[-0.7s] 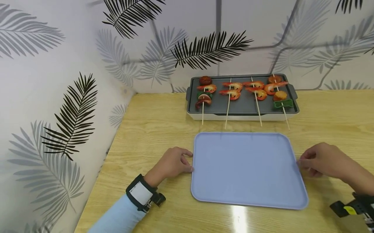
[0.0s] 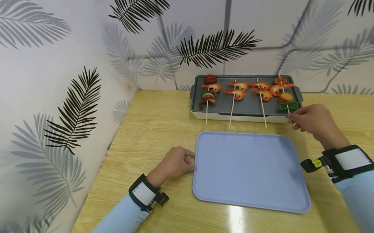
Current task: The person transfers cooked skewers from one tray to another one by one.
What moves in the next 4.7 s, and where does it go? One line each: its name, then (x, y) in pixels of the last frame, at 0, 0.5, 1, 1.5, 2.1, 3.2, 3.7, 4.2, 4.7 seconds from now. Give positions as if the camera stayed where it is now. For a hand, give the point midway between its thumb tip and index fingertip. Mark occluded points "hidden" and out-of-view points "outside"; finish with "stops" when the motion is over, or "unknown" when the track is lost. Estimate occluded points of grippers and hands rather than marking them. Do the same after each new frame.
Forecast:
mixed skewer with scallop: (286, 98) (285, 98) (292, 99) (313, 126) (297, 164) (290, 170) stops
right hand: (282, 117) (280, 119) (287, 121) (305, 153) (293, 190) (286, 193) (287, 190) (279, 143) (264, 118)

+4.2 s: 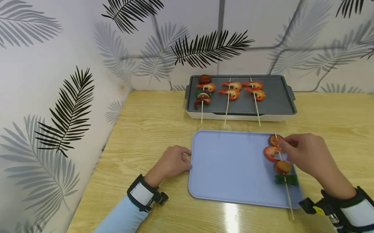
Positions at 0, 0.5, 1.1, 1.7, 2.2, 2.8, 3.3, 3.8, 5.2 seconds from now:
two-shrimp skewer: (255, 99) (255, 99) (254, 99) (256, 98) (260, 97) (269, 123) (267, 148) (257, 161) (254, 164)
right hand: (273, 141) (258, 117) (251, 117) (251, 116) (257, 119) (266, 148) (264, 173) (255, 182) (255, 178)

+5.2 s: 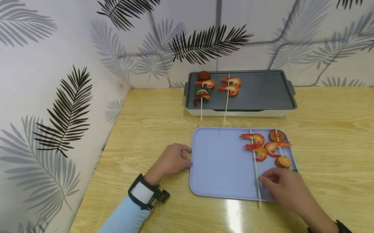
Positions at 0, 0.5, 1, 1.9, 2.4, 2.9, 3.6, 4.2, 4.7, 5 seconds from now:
two-shrimp skewer: (227, 95) (227, 95) (227, 95) (230, 96) (233, 101) (230, 119) (229, 149) (227, 158) stops
right hand: (255, 174) (246, 133) (225, 115) (225, 114) (230, 124) (229, 146) (228, 173) (226, 179) stops

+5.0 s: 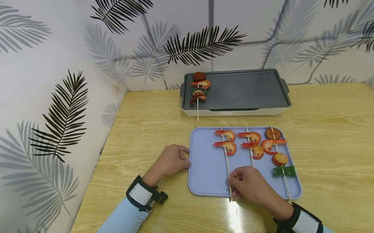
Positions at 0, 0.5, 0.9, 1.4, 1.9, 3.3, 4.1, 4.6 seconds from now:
mixed skewer with octopus tentacle: (198, 94) (198, 94) (198, 94) (198, 94) (198, 94) (200, 95) (198, 105) (204, 135)
left hand: (191, 155) (191, 155) (191, 155) (191, 155) (191, 155) (202, 112) (201, 127) (205, 158)
right hand: (225, 176) (225, 176) (225, 176) (268, 148) (282, 151) stops

